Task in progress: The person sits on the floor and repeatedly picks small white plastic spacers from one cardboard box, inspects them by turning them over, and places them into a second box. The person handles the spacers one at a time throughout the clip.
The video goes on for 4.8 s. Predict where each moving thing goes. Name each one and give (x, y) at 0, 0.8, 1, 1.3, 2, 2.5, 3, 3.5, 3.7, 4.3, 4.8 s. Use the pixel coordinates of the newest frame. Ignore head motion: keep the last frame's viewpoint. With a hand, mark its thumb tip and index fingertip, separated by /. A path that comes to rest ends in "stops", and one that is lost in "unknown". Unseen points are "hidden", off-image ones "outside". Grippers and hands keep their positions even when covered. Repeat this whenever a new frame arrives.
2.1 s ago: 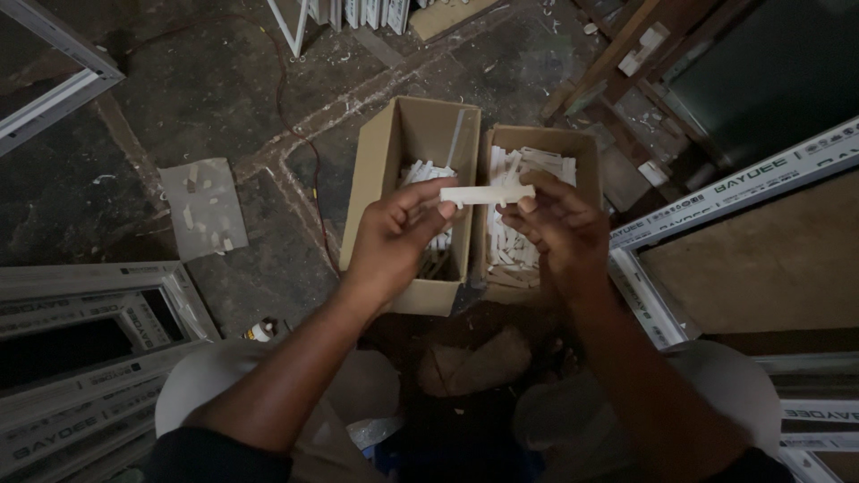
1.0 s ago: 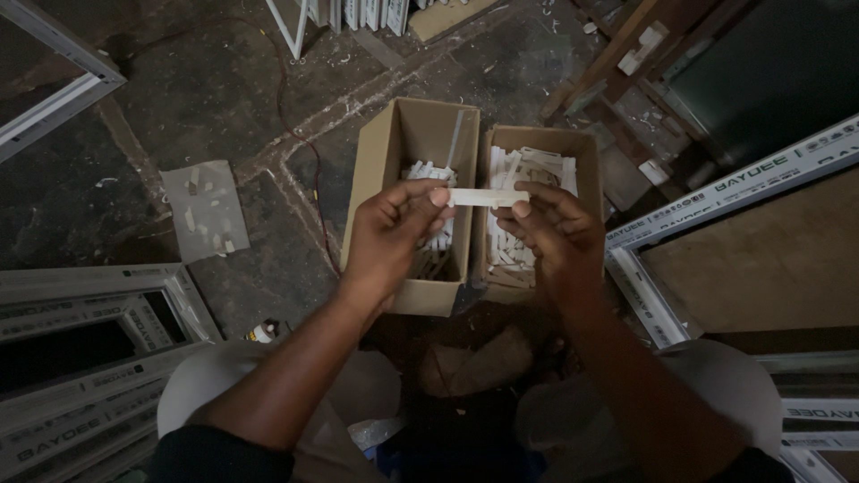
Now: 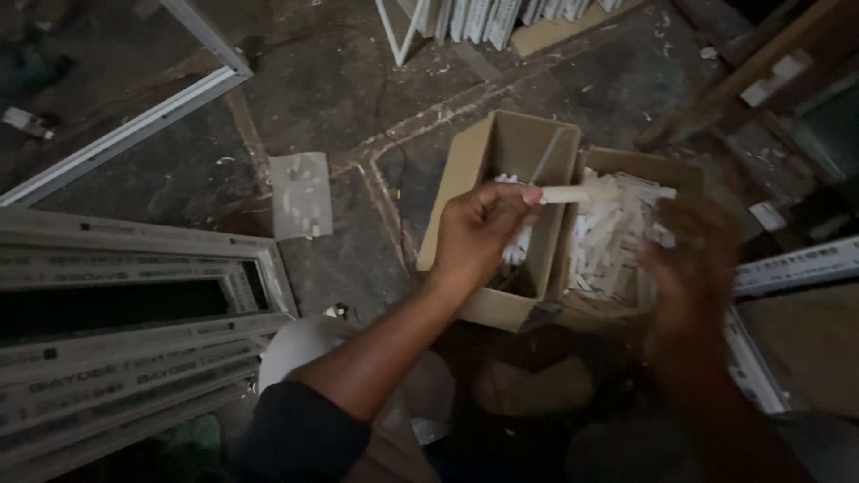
white plastic spacer: (570, 195) (553, 201) (551, 205) (540, 194) (530, 206) (546, 223) (525, 246) hidden hidden hidden hidden
left hand: (527, 199)/(533, 199) (504, 201)/(507, 203) (509, 206)/(513, 207) (495, 201)/(499, 197) (501, 216)/(499, 201) (504, 211)/(505, 206) (507, 248)/(497, 240) (514, 259)/(495, 244) (514, 266)/(493, 245) (495, 273)/(489, 239) (504, 278)/(493, 245)
right hand: (642, 251)/(663, 221) (421, 459)/(408, 411) (452, 469)/(439, 420) (449, 421)/(445, 380) (501, 330)/(509, 314) (598, 241)/(593, 228) (618, 233)/(626, 213) (647, 217)/(646, 215) (586, 218)/(592, 213) (569, 200)/(589, 199) (609, 200)/(613, 204)

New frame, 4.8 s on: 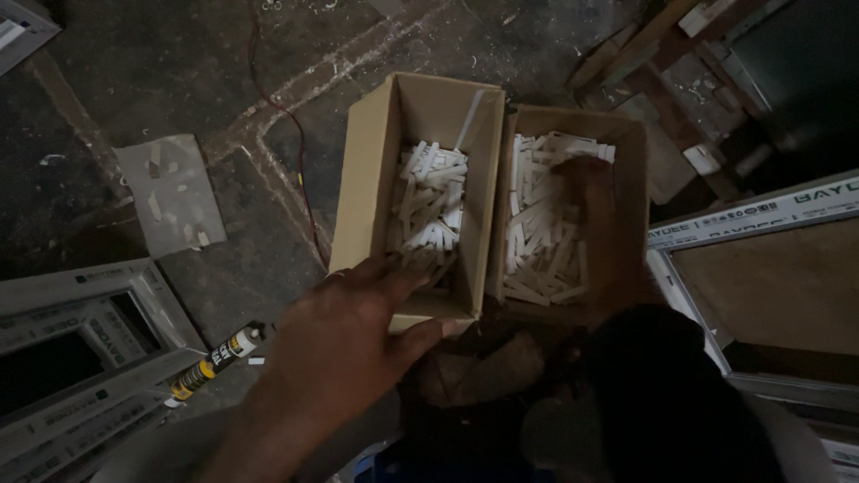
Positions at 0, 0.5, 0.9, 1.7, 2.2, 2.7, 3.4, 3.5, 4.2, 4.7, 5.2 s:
white plastic spacer: hidden hidden hidden (619, 223) (556, 238) (507, 233) (515, 248) (518, 249) (549, 270) (557, 267) (540, 243)
white plastic spacer: hidden hidden hidden (633, 257) (574, 250) (558, 254) (545, 282) (546, 282) (553, 296) (567, 264) (548, 244)
left hand: (444, 332)/(424, 278) (443, 327)/(426, 275) (436, 322)/(423, 272) (572, 328)/(563, 295) (532, 310)/(537, 266) (503, 285)/(494, 256) (508, 301)/(501, 269) (508, 303)/(503, 271) (530, 329)/(536, 283) (527, 320)/(537, 270) (492, 276)/(501, 247)
right hand: (554, 164)/(557, 166) (513, 155)/(533, 145) (511, 167)/(523, 175) (613, 264)/(615, 203) (540, 244)/(531, 260) (556, 253)/(543, 240) (541, 276)/(545, 259) (542, 277)/(548, 261) (565, 276)/(560, 238) (574, 254)/(573, 238) (601, 240)/(585, 227)

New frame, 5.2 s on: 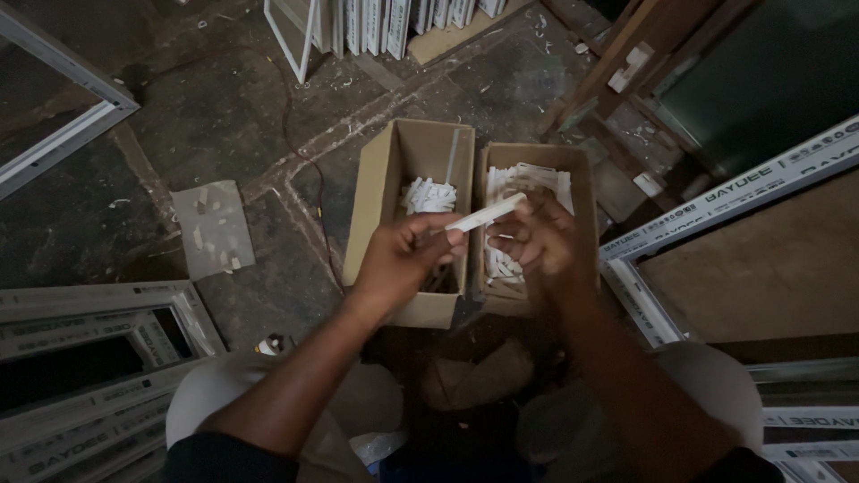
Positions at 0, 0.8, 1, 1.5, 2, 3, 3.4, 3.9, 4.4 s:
left hand: (454, 238)/(461, 222) (444, 229)/(446, 214) (446, 234)/(446, 215) (443, 231)/(445, 214) (442, 228)/(442, 211) (437, 225)/(440, 215) (431, 218)/(439, 210) (430, 215)/(439, 212) (430, 216)/(439, 217)

